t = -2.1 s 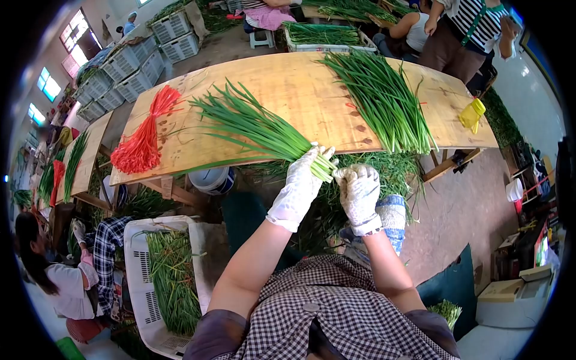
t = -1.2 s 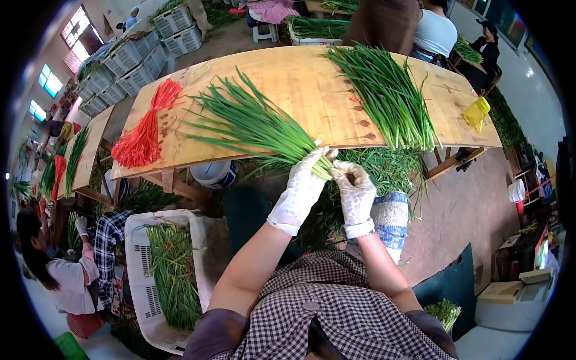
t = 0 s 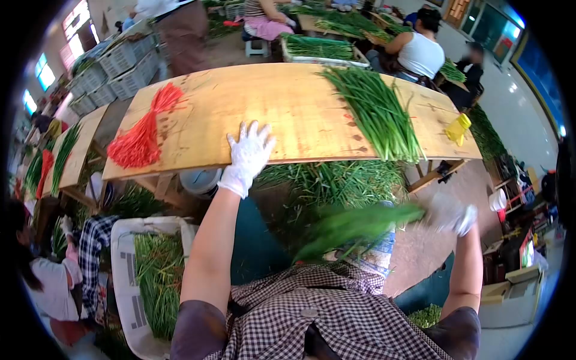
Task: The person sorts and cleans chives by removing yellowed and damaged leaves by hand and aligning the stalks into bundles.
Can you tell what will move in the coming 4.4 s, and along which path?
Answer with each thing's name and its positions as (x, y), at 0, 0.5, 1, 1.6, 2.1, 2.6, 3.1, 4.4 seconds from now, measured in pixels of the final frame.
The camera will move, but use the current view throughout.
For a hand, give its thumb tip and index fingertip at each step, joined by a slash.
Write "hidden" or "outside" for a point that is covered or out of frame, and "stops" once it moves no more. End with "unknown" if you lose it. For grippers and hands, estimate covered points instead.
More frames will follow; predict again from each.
bunch of trimmed green chives: (360, 225) (388, 79) hidden hidden hidden hidden hidden hidden
few wilted chive leaves: hidden hidden hidden (188, 254) (188, 254) (167, 284) (156, 275) hidden
left hand: (273, 141)/(267, 124) (307, 235)/(309, 219) (281, 243)/(281, 227) (199, 280)/(189, 270) (164, 263)/(147, 245) (150, 303)/(148, 302) (156, 275)/(156, 270) (168, 278)/(163, 269)
right hand: (413, 222)/(411, 208) (400, 114)/(413, 117) (423, 123)/(429, 127) (284, 177)/(277, 159) (221, 249)/(216, 235) (213, 253)/(213, 242) (184, 274)/(185, 247) (277, 200)/(278, 184)

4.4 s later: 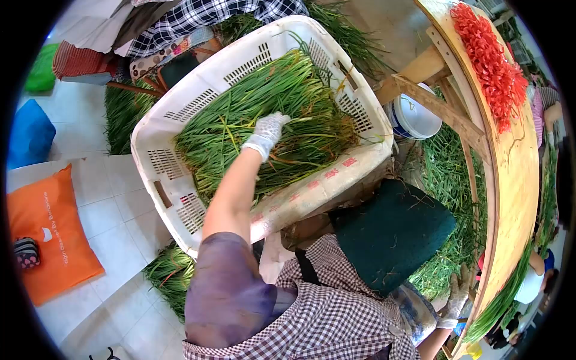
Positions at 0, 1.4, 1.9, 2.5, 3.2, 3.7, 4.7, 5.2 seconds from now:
thick bunch of green chives with yellowed leaves: hidden hidden hidden (266, 111) (261, 110) (274, 119) (275, 133) (356, 215)
left hand: (277, 131)/(286, 117) (413, 313)/(432, 301) (333, 171)/(329, 130) (288, 109)/(288, 88) (290, 106)/(280, 85) (293, 131)/(290, 110) (272, 96)/(269, 94) (252, 165)/(248, 163)
right hand: (454, 275)/(464, 264) (450, 297)/(450, 264) (462, 290)/(470, 280) (456, 243)/(464, 230) (351, 162)/(350, 140) (307, 113)/(315, 109) (303, 119)/(308, 105) (450, 235)/(439, 200)

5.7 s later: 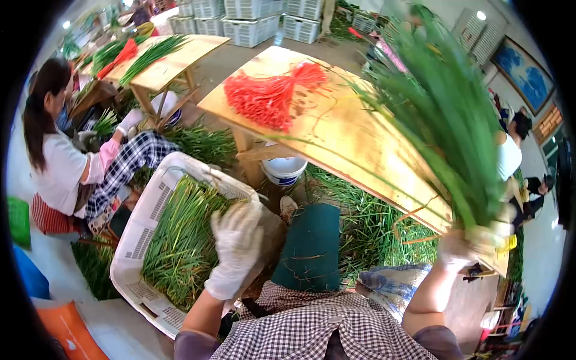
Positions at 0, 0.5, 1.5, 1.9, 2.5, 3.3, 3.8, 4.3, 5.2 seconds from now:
thick bunch of green chives with yellowed leaves: (445, 139) (427, 184) (447, 228) (492, 132) (476, 117) (475, 111) (468, 176) (382, 233) (377, 230)
left hand: (258, 230)/(258, 214) (387, 240)/(397, 229) (440, 241)/(458, 248) (504, 130)/(499, 120) (505, 116)/(497, 92) (486, 120)/(475, 100) (488, 154)/(482, 146) (369, 225)/(390, 210) (341, 187)/(345, 207)
right hand: (475, 232)/(486, 214) (474, 231)/(474, 219) (425, 309)/(430, 310) (468, 295)/(493, 254) (453, 129)/(467, 104) (463, 121)/(459, 110) (437, 245)/(429, 227) (384, 268)/(384, 254) (437, 249)/(438, 243)

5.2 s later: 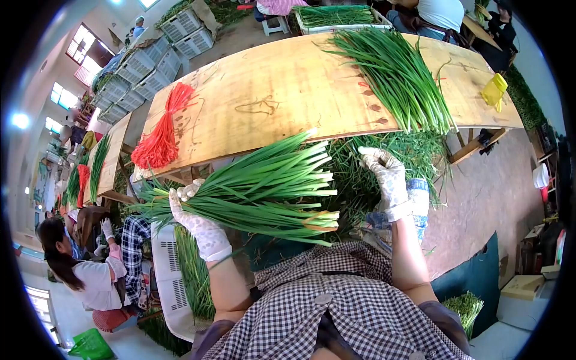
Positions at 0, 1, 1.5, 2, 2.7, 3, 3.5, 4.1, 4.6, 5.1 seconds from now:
thick bunch of green chives with yellowed leaves: (248, 192) (238, 210) (241, 211) (240, 213) (236, 191) (241, 197) (236, 198) (232, 202) (230, 199) (229, 197)
left hand: (172, 189)/(182, 201) (174, 214)/(179, 218) (173, 211)/(181, 218) (179, 220)/(185, 226) (162, 193)/(171, 202) (169, 190)/(179, 199) (168, 193)/(177, 202) (164, 197)/(175, 205) (162, 196)/(170, 204) (160, 196)/(170, 203)
right hand: (365, 157)/(363, 149) (352, 154)/(338, 169) (329, 183)/(325, 171) (340, 167)/(334, 164) (337, 172)/(335, 158) (320, 174)/(316, 171) (352, 179)/(348, 177) (313, 179)/(312, 176) (304, 187)/(301, 179) (326, 191)/(321, 176)

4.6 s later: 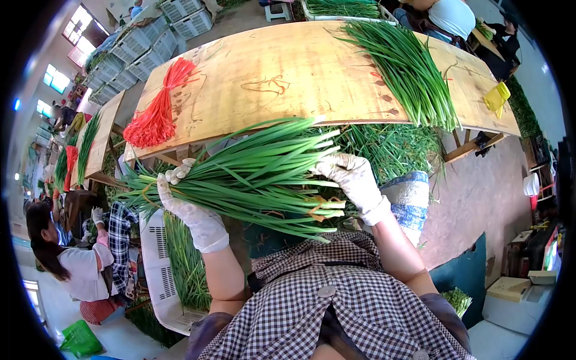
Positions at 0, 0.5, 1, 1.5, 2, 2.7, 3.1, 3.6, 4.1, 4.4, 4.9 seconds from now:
thick bunch of green chives with yellowed leaves: (239, 180) (238, 177) (238, 177) (221, 145) (227, 31) (249, 80) (231, 83) (236, 118) (225, 130) (227, 135) (223, 144)
left hand: (161, 174)/(171, 184) (159, 174)/(171, 182) (160, 165)/(173, 173) (133, 135)/(144, 143) outside (187, 34)/(194, 35) (160, 45)/(172, 44) (145, 94)/(153, 84) (142, 124)/(149, 120) (145, 127)/(154, 125) (155, 130)/(161, 127)
right hand: (321, 171)/(317, 162) (342, 175)/(337, 160) (322, 174)/(317, 166) (391, 154)/(395, 138) (336, 141)/(337, 146) (341, 151)/(354, 125) (389, 145)/(392, 145) (325, 169)/(331, 148) (429, 134)/(423, 144) (342, 167)/(344, 148) (343, 139)/(342, 134)

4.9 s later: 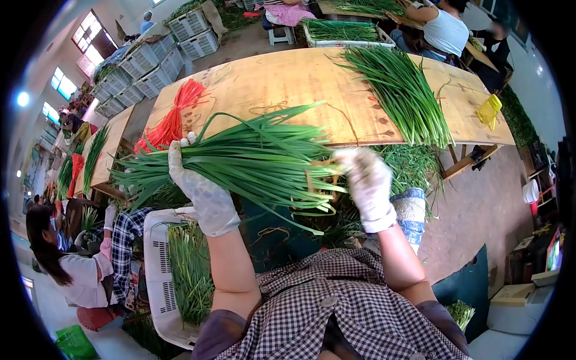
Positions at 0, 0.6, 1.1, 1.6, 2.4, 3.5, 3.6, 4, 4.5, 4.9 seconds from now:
thick bunch of green chives with yellowed leaves: (236, 162) (233, 162) (224, 165) (229, 164) (222, 159) (235, 146) (236, 148) (240, 146) (241, 149) (244, 157)
left hand: (175, 145)/(181, 143) (170, 150)/(178, 149) (157, 158)/(163, 156) (161, 154)/(168, 154) (157, 148)/(162, 147) (162, 147)/(166, 143) (162, 149)/(165, 144) (168, 145)/(173, 143) (171, 151)/(175, 148) (177, 156)/(184, 149)
right hand: (341, 159)/(340, 154) (321, 169)/(319, 153) (412, 155)/(413, 150) (320, 165)/(314, 155) (318, 155)/(316, 153) (336, 227)/(334, 206) (323, 215)/(322, 183) (360, 199)/(359, 204) (313, 192)/(310, 172) (353, 175)/(351, 166)

